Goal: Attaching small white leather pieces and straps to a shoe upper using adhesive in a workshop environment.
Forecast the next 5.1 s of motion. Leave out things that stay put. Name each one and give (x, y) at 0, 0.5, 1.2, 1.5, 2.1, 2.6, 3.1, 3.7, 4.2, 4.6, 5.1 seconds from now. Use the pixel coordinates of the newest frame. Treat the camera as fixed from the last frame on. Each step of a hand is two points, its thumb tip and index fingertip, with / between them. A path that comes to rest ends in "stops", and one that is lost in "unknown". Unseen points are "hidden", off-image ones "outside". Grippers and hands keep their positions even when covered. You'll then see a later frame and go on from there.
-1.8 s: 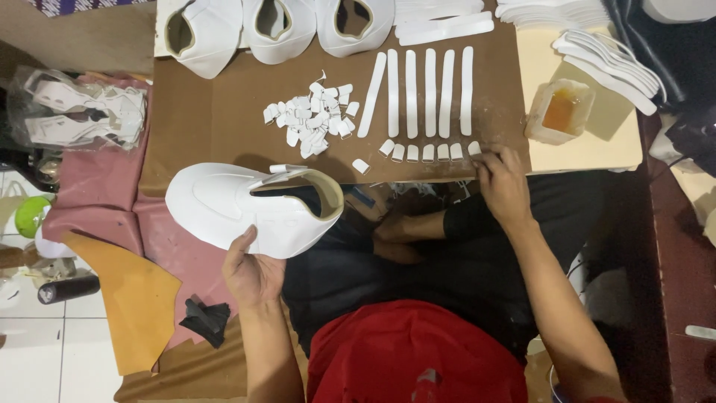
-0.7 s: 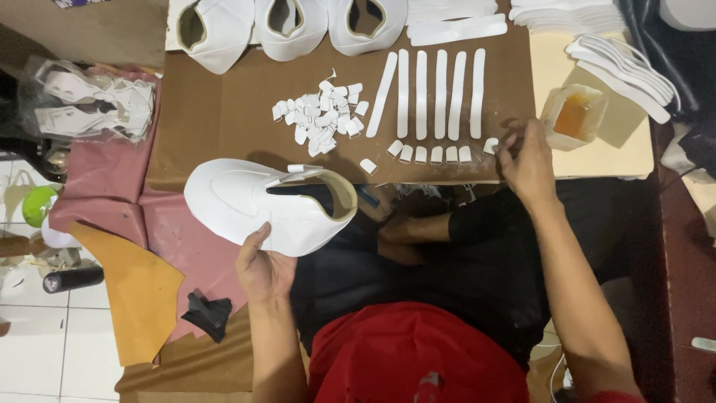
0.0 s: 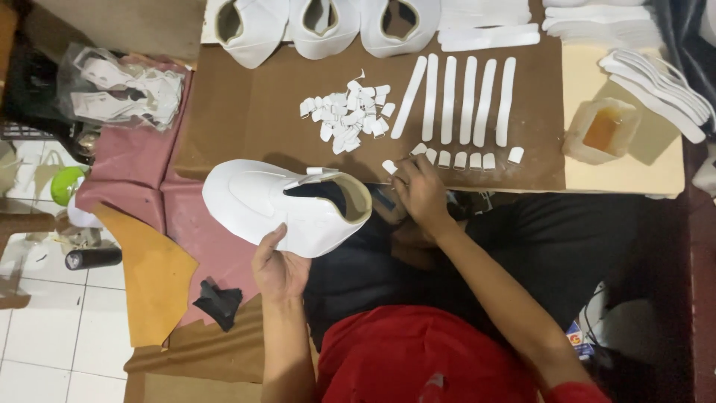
white shoe upper with straps: (286, 206) (300, 202) (376, 204) (383, 217) (395, 219) (395, 220) (393, 219) (390, 218) (389, 218) (384, 214) (398, 220)
small white leather tab with metal loop: (389, 167) (417, 162) (397, 251) (405, 258) (415, 261) (417, 261) (415, 261) (414, 260) (413, 261) (411, 251) (400, 271)
left hand: (282, 229)/(274, 194) (301, 222)/(292, 184) (370, 227)/(372, 235) (374, 244)/(378, 260) (391, 251)/(367, 270) (391, 251)/(363, 272) (391, 255)/(363, 274) (407, 283)/(398, 260) (408, 275)/(398, 259) (412, 259)/(390, 259) (407, 278)/(397, 230)
right hand: (393, 179)/(394, 166) (430, 167)/(426, 162) (412, 268)/(408, 249) (426, 267)/(427, 254) (434, 272)/(439, 257) (435, 271)/(440, 257) (432, 270)/(439, 256) (428, 269)/(433, 254) (429, 266)/(432, 251) (425, 258)/(428, 243) (487, 222)/(469, 207)

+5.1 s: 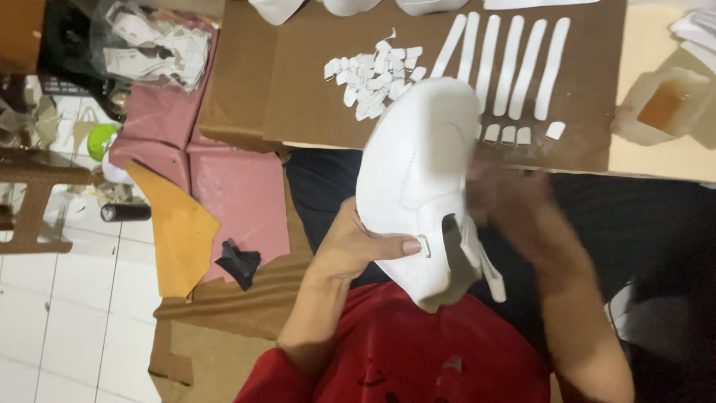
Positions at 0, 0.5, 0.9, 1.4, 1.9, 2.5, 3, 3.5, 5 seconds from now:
white shoe upper with straps: (421, 193) (457, 192) (468, 192) (464, 185) (462, 181) (450, 180) (445, 177) (442, 179) (316, 174)
small white leather tab with metal loop: (418, 245) (418, 243) (426, 249) (420, 236) (421, 233) (412, 229) (409, 226) (416, 221) (317, 188)
left hand: (426, 253)/(419, 202) (424, 247)/(433, 200) (428, 258)/(449, 195) (424, 247)/(435, 180) (422, 240)/(436, 184) (422, 238)/(434, 168) (421, 237)/(427, 152) (423, 231)/(434, 169) (317, 193)/(308, 160)
right hand: (517, 201)/(498, 185) (478, 247)/(471, 189) (482, 238)/(487, 182) (491, 246)/(497, 197) (498, 244)/(499, 200) (490, 238)/(499, 185) (481, 231)/(481, 186) (478, 222)/(470, 186) (458, 133)/(454, 121)

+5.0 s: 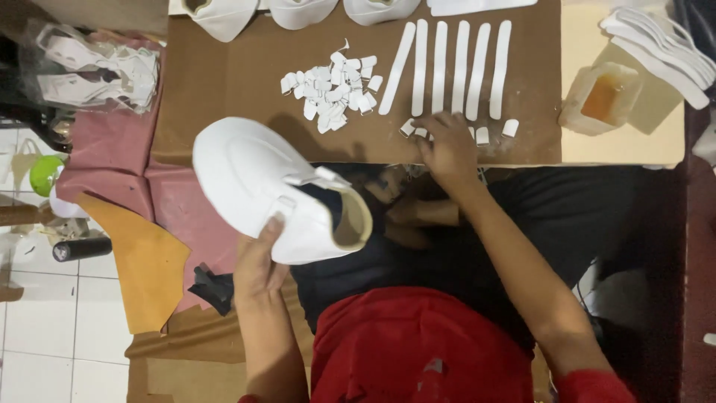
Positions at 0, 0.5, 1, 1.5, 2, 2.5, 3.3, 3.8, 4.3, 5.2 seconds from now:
white shoe upper with straps: (280, 195) (313, 178) (322, 171) (348, 178) (362, 174) (362, 180) (360, 182) (350, 179) (356, 189) (367, 199)
small white leather tab with metal loop: (282, 208) (322, 175) (341, 179) (376, 183) (400, 200) (403, 207) (399, 210) (393, 216) (396, 211) (386, 203)
small white leather tab with metal loop: (408, 128) (416, 113) (425, 95) (396, 221) (414, 227) (415, 229) (413, 236) (411, 242) (411, 233) (429, 215)
left hand: (282, 215)/(270, 181) (319, 198)/(314, 173) (333, 197)/(331, 179) (379, 219)/(371, 183) (395, 235)/(389, 195) (407, 244)/(398, 196) (405, 249)/(394, 196) (402, 249)/(385, 197) (400, 249)/(392, 213) (391, 241)/(387, 203)
right hand: (420, 138)/(414, 126) (403, 134)/(408, 133) (433, 103)/(426, 90) (409, 230)/(409, 211) (428, 234)/(427, 216) (431, 233)/(428, 217) (429, 242)/(424, 226) (423, 253)/(423, 234) (429, 235)/(441, 224) (443, 210)/(455, 201)

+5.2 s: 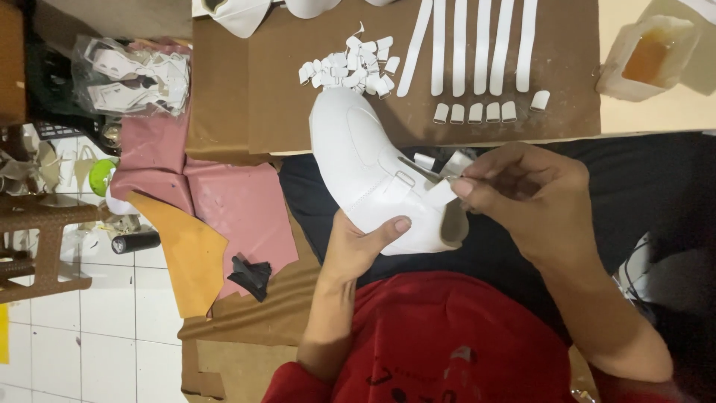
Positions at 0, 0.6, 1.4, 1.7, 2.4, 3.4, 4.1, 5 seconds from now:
white shoe upper with straps: (380, 179) (373, 175) (359, 172) (354, 171) (381, 166) (427, 162) (432, 182) (396, 147)
small white leather tab with metal loop: (401, 182) (401, 183) (399, 198) (398, 200) (389, 189) (411, 197) (410, 219) (430, 174)
small white leather tab with metal loop: (443, 191) (423, 203) (419, 215) (419, 216) (410, 215) (414, 225) (410, 249) (457, 182)
left hand: (406, 220)/(402, 183) (407, 224)/(400, 186) (408, 230)/(397, 188) (416, 239)/(404, 212) (411, 220)/(384, 170) (415, 225)/(416, 163) (421, 230)/(425, 162) (449, 176)/(394, 143)
right hand: (458, 186)/(471, 175) (436, 202)/(446, 196) (437, 218)/(446, 207) (432, 218)/(443, 209) (453, 232)/(474, 214) (457, 221)/(465, 125) (454, 246)/(464, 126) (447, 184)/(463, 187)

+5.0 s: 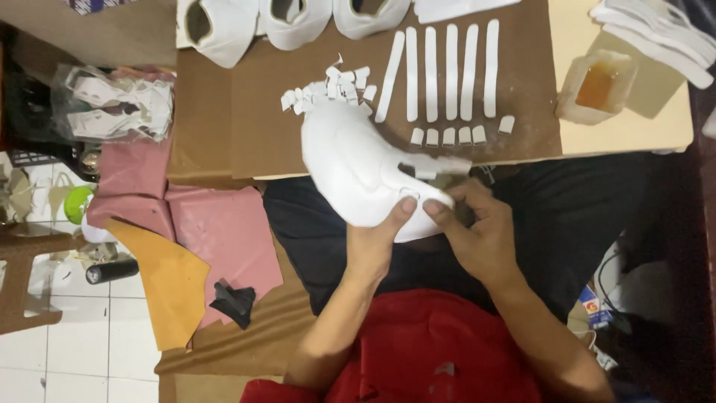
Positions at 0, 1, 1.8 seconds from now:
white shoe upper with straps: (373, 172) (387, 244) (416, 214)
small white leather tab with metal loop: (406, 197) (440, 226) hidden
small white leather tab with metal loop: (432, 205) (466, 212) (440, 190)
left hand: (423, 199)/(371, 168) (390, 223)/(387, 190) (390, 207)/(385, 175)
right hand: (422, 207)/(437, 209) (474, 201)/(470, 215) (441, 185)/(432, 151)

